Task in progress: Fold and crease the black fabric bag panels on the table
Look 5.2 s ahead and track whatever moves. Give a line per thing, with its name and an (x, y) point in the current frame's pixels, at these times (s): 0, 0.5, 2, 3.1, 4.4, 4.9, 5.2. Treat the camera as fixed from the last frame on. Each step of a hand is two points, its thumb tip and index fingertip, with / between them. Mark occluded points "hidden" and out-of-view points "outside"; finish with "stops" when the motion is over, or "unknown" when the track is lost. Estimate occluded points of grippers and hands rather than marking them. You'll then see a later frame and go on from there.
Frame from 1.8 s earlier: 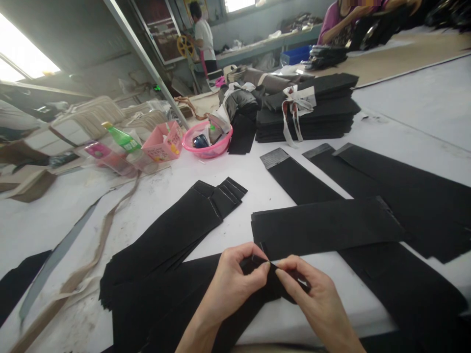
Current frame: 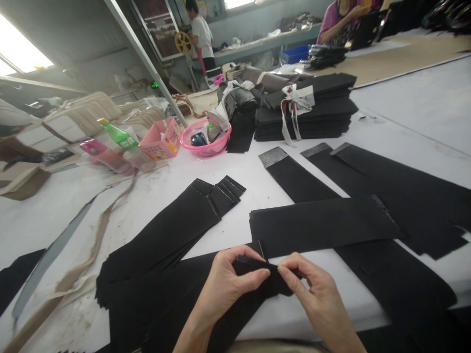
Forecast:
black fabric bag panel: (259, 291) (259, 289) (253, 278) (300, 230) (285, 249) (281, 248) (280, 245)
left hand: (269, 269)/(263, 268) (262, 261)/(256, 267) (246, 243)/(253, 250) (271, 275)/(270, 245) unknown
right hand: (282, 268)/(283, 280) (283, 265)/(280, 273) (282, 258)/(280, 256) unknown

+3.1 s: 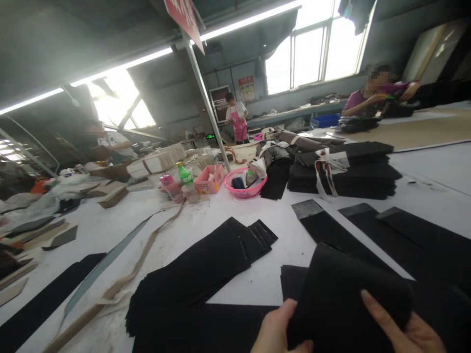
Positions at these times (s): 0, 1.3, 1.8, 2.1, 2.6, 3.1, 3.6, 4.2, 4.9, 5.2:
black fabric bag panel: (346, 304) (326, 332) (321, 327) (319, 323) (324, 317) (328, 322) (325, 322) stops

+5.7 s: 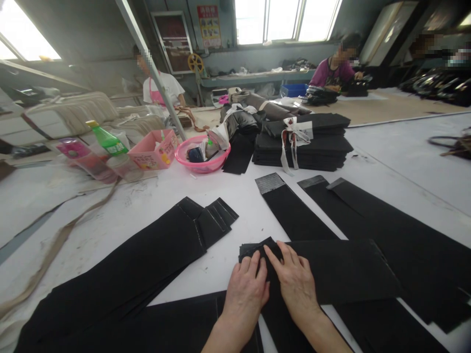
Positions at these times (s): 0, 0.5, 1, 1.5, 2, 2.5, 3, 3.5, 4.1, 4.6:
black fabric bag panel: (275, 294) (269, 291) (270, 291) (276, 300) (269, 342) outside outside outside outside outside
left hand: (262, 281)/(266, 260) (246, 274)/(254, 267) (245, 250)/(247, 256) (249, 263)/(247, 275) (242, 298)/(240, 312) (235, 325)/(237, 316) (233, 320)/(235, 329) (228, 314)/(234, 327) (238, 333)/(234, 337) (235, 352)/(234, 347)
right hand: (282, 264)/(266, 246) (285, 263)/(268, 247) (285, 263)/(272, 247) (278, 260)/(274, 243) (279, 288)/(278, 298) (256, 309)/(258, 318) (249, 324)/(252, 333) (255, 326)/(255, 337) (258, 317)/(258, 325) (268, 305)/(269, 317)

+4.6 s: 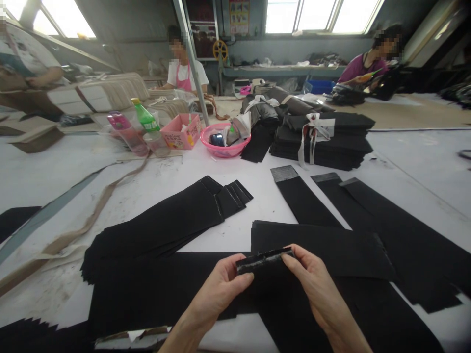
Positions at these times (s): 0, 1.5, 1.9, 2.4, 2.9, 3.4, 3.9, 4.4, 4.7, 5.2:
black fabric bag panel: (272, 289) (272, 290) (272, 290) (275, 285) (270, 284) (267, 277) (266, 279) (266, 278) stops
left hand: (257, 276)/(254, 276) (256, 271)/(254, 275) (255, 271)/(255, 275) (254, 268)/(255, 272) (251, 266)/(254, 268) (248, 261)/(250, 265) (249, 260)/(249, 264) (249, 261)/(249, 267) (249, 262)/(251, 266) (243, 259)/(236, 252)
right hand: (283, 252)/(282, 262) (287, 250)/(286, 260) (289, 251)/(290, 264) (297, 254)/(292, 265) (288, 259)/(288, 257) (290, 262)/(295, 262) (285, 264)/(290, 268) (284, 256)/(286, 260) (285, 254)/(286, 262) (283, 259)/(284, 260)

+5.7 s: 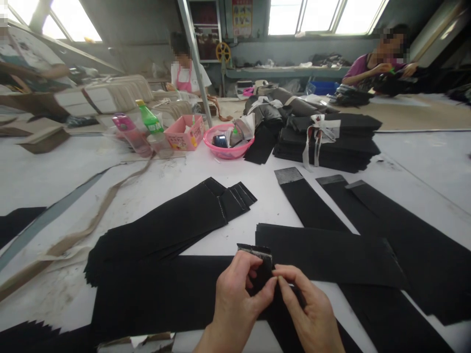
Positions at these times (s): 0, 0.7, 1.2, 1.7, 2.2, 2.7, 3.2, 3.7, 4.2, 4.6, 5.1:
black fabric bag panel: (274, 302) (272, 307) (270, 307) (268, 298) (267, 297) (269, 296) (271, 300) (275, 304) (267, 293) stops
left hand: (268, 279)/(263, 269) (262, 278)/(263, 283) (261, 275)/(263, 282) (260, 268)/(257, 276) (256, 268)/(252, 275) (255, 269)/(252, 278) (264, 276)/(263, 285) (270, 284)/(269, 281) (250, 269)/(244, 254) (255, 273)/(251, 276) (258, 274)/(261, 274)
right hand: (282, 282)/(275, 276) (274, 280)/(276, 275) (274, 275)/(271, 274) (275, 273)/(273, 272) (279, 273)/(277, 274) (282, 273)/(282, 275) (276, 284)/(280, 273) (278, 282)/(276, 278) (284, 277)/(283, 274) (286, 271)/(285, 269) (284, 269)/(284, 270)

